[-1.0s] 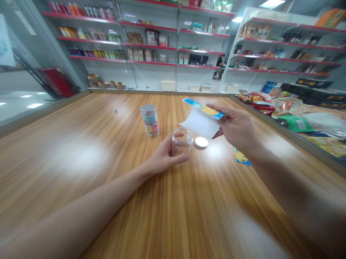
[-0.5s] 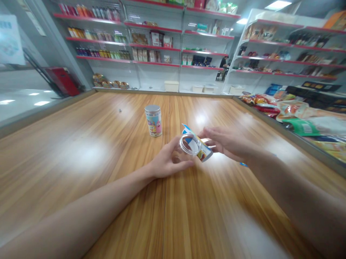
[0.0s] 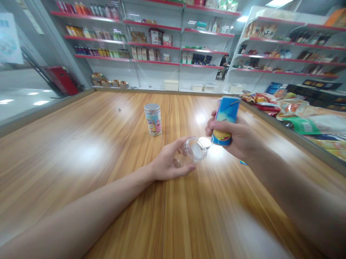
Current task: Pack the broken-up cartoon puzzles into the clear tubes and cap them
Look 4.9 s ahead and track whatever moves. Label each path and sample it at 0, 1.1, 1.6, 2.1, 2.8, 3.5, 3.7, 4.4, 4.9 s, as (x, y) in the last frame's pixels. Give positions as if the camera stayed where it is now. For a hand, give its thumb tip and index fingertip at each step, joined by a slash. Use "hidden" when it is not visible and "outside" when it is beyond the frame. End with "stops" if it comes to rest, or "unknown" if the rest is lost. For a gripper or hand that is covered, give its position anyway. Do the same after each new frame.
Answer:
clear plastic tube: (189, 153) (185, 148) (184, 137) (181, 132) stops
blue cartoon picture sheet: (225, 122) (184, 150) (184, 138) (181, 134) stops
cartoon jigsaw puzzle: (243, 163) (243, 163) (243, 163) (242, 166) (189, 181) (189, 187) (189, 187) (182, 184) (183, 179)
left hand: (192, 168)/(194, 139) (192, 162)/(188, 141) (188, 147)/(184, 138) (183, 145)/(179, 137) (172, 161)/(171, 161) (179, 158)/(173, 160) (179, 158)/(176, 160) (178, 158)/(179, 159) (180, 182)/(185, 161)
right hand: (212, 125)/(212, 120) (195, 154)/(186, 129) (225, 131)/(225, 123) (235, 165)/(229, 155) (191, 164)/(184, 161) (184, 162)/(186, 164) (179, 171)/(182, 163) (171, 201)/(175, 167) (177, 181)/(177, 166)

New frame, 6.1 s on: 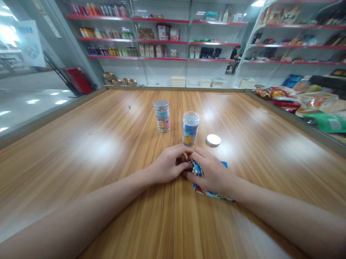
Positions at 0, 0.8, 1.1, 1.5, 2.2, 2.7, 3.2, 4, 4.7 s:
cartoon jigsaw puzzle: (199, 174) (202, 179) (203, 181) (204, 181) (195, 181) (195, 185) (196, 176) (177, 181) (177, 177)
handful of puzzle pieces: hidden hidden hidden hidden hidden (190, 160) (180, 154) (168, 146) (162, 143)
left hand: (190, 163)/(193, 158) (176, 145)/(183, 148) (177, 144)/(183, 149) (175, 143)/(180, 148) (175, 137)/(185, 140) (187, 143)/(199, 154) unknown
right hand: (187, 173)/(190, 166) (181, 186)/(185, 180) (182, 187)/(190, 185) (184, 184)/(191, 184) (177, 170)/(190, 178) (179, 156)/(190, 165) (184, 175)/(197, 153) (163, 187)/(181, 154) (171, 183)/(171, 169)

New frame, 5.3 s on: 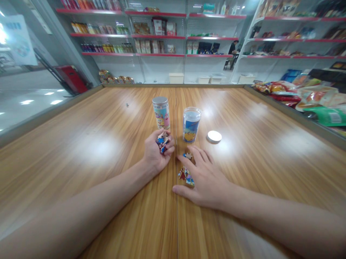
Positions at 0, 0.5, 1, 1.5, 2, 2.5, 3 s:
right hand: (176, 187)/(180, 160) (178, 176)/(181, 167) (180, 174)/(186, 170) (182, 175)/(188, 174) stops

